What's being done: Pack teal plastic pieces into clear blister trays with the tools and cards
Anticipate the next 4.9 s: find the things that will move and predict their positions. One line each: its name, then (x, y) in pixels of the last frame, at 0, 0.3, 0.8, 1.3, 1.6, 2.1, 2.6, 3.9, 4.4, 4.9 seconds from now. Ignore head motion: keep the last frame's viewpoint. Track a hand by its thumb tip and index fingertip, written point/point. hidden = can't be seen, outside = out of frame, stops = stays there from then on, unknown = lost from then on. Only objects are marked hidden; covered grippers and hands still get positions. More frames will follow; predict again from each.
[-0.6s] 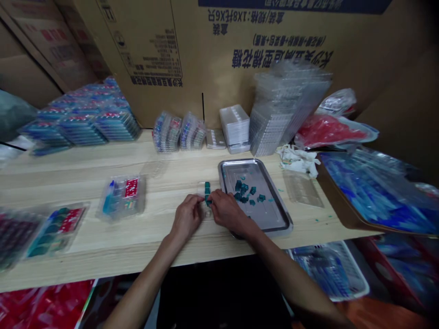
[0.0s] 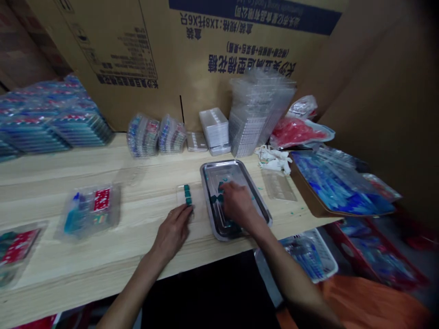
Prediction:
clear blister tray with a row of teal pieces: (191, 201) (191, 201) (191, 201) (191, 201) (191, 201) (191, 201) hidden (145, 195) (188, 195) (186, 207)
blister tray with blue tool and red dice: (91, 207) (91, 207) (91, 207) (91, 207) (91, 207) (91, 207) (81, 212) (146, 225) (150, 215) (141, 219)
teal plastic piece: hidden hidden (187, 204) (191, 207) (191, 207) (191, 207) hidden hidden hidden (185, 214)
left hand: (179, 225)/(193, 209) (201, 204)/(205, 199) (183, 202)/(184, 197) (189, 219)/(197, 221) (138, 227)/(144, 212) (56, 224)/(63, 221) (45, 220)/(45, 212) (120, 224)/(124, 213) (161, 225)/(161, 230) (152, 217)/(147, 214)
right hand: (226, 198)/(219, 193) (234, 199)/(231, 195) (212, 223)/(203, 221) (209, 235)/(201, 237) (196, 250)/(187, 242) (202, 257)/(189, 255) unknown

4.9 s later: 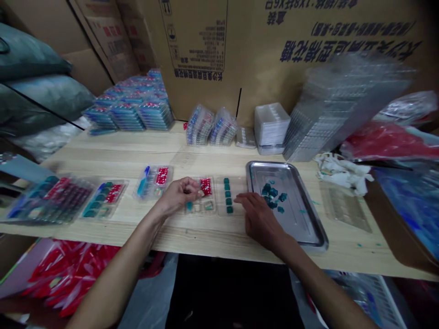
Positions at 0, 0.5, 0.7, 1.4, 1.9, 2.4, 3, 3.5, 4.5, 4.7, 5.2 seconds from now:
small stack of miniature cards: (208, 206) (216, 197) (221, 195) (224, 197) (224, 194) (227, 197) (213, 182) (216, 180) (223, 181) (230, 180) (246, 177)
left hand: (204, 196)/(199, 192) (209, 198)/(209, 200) (206, 205)/(206, 209) (207, 191)/(204, 192) (209, 200)/(209, 204) (205, 201)/(205, 203) (212, 182)/(212, 177) (219, 181)/(216, 174) (223, 175)/(219, 176) (218, 120)/(215, 112) (234, 160)/(232, 158)
right hand: (247, 214)/(232, 204) (218, 196)/(220, 199) (224, 194)/(225, 197) (226, 197)/(229, 199) (227, 192)/(230, 194) (229, 194)/(232, 197) (216, 179)/(214, 176) (217, 182)/(217, 177) (220, 180)/(226, 183) (225, 178)/(230, 181) (246, 182)/(248, 183)

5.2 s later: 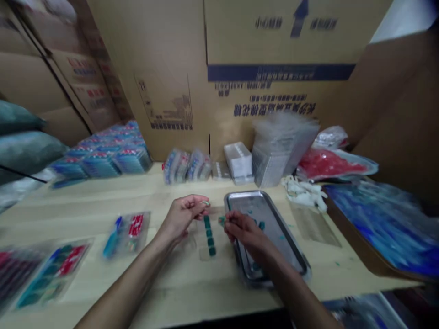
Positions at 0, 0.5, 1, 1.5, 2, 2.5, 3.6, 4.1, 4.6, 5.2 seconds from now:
small stack of miniature cards: (222, 220) (211, 245) (198, 274) (189, 288) (183, 286) (192, 282) (197, 283) (204, 290) (202, 280) (199, 269)
left hand: (209, 205)/(208, 202) (210, 241)/(211, 235) (197, 277)/(198, 269) (191, 294)/(189, 273) (191, 292)/(189, 271) (192, 289)/(196, 274) (186, 279)/(192, 271) (195, 291)/(201, 283) (197, 280)/(199, 268) (197, 276)/(195, 266)
right hand: (222, 226)/(226, 226) (213, 251)/(217, 247) (211, 282)/(202, 268) (192, 303)/(190, 267) (209, 317)/(183, 283) (208, 291)/(193, 279) (211, 281)/(204, 277) (215, 277)/(211, 272) (214, 276)/(208, 277) (208, 273)/(200, 259)

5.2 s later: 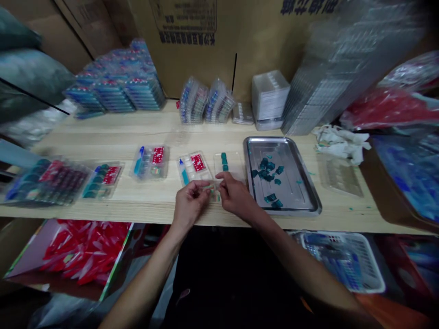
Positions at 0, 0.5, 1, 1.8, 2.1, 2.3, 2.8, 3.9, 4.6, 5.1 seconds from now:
small stack of miniature cards: (213, 187) (201, 201) (214, 198) (214, 198) (214, 198) (212, 197) (206, 195) (195, 205) (203, 175) (203, 177)
left hand: (212, 191)/(210, 186) (200, 203)/(202, 193) unknown
right hand: (221, 192)/(214, 182) (211, 188)/(204, 177) outside (224, 201)/(214, 186) (228, 197)/(219, 189) (223, 201)/(214, 198) (213, 195)/(212, 196) (214, 209)/(202, 189) (216, 190)/(204, 181) (220, 191)/(206, 180)

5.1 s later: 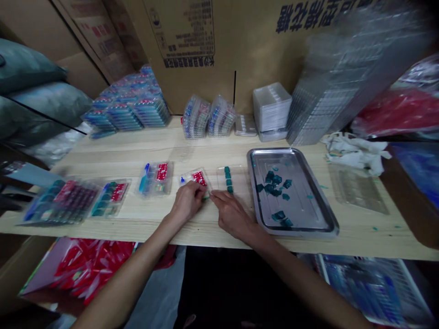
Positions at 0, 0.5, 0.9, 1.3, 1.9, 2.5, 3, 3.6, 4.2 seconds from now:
clear blister tray with a row of teal pieces: (232, 183) (232, 183) (232, 183) (232, 183) (232, 183) (232, 183) (231, 173) (192, 177) (192, 187)
teal plastic piece: (228, 182) (228, 182) (228, 182) (228, 182) (228, 182) (228, 182) (210, 177) (192, 172) (192, 187)
teal plastic piece: (230, 189) (230, 189) (230, 189) (230, 189) (230, 189) (230, 189) (213, 184) (196, 179) (193, 193)
teal plastic piece: (231, 198) (231, 198) (231, 198) (231, 198) (231, 198) (231, 198) (215, 192) (200, 186) hidden
left hand: (200, 192)/(206, 193) (193, 210)/(209, 202) (165, 208)/(174, 200) (202, 230)/(200, 232) (123, 233)/(128, 216) (223, 216)/(230, 207) (221, 181)/(221, 184) unknown
right hand: (224, 208)/(209, 197) (217, 202)/(206, 201) (220, 203)/(204, 194) (227, 227)/(211, 223) (242, 208)/(231, 200) (246, 207)/(240, 204) (248, 183)/(242, 169) (209, 175)/(206, 161) (208, 190)/(204, 189)

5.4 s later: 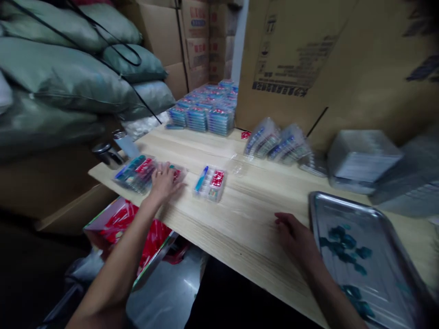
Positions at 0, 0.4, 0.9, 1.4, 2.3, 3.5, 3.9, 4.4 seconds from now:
empty clear blister tray: (238, 164) (238, 164) (247, 169) (269, 200) (284, 205) stops
rectangular metal tray: (360, 260) (360, 260) (360, 260) (360, 260) (360, 260) (380, 256) (373, 253) (373, 253)
teal plastic piece: hidden hidden hidden hidden hidden (358, 228) (364, 227) (371, 226)
teal plastic piece: hidden hidden hidden hidden hidden (381, 249) (392, 245) (409, 240)
left hand: (185, 183)/(180, 174) (222, 185)/(214, 172) (217, 182)/(209, 169) (270, 203)/(253, 184) (379, 238)/(375, 230) (334, 210)/(345, 211) (357, 229)/(363, 226) (387, 227)/(392, 227)
right hand: (280, 222)/(275, 215) (266, 202)/(259, 188) (248, 184)/(242, 178) (288, 235)/(286, 219) (400, 263)/(380, 241) (428, 253)/(403, 238) (385, 250)/(378, 240) (412, 241)/(408, 236)

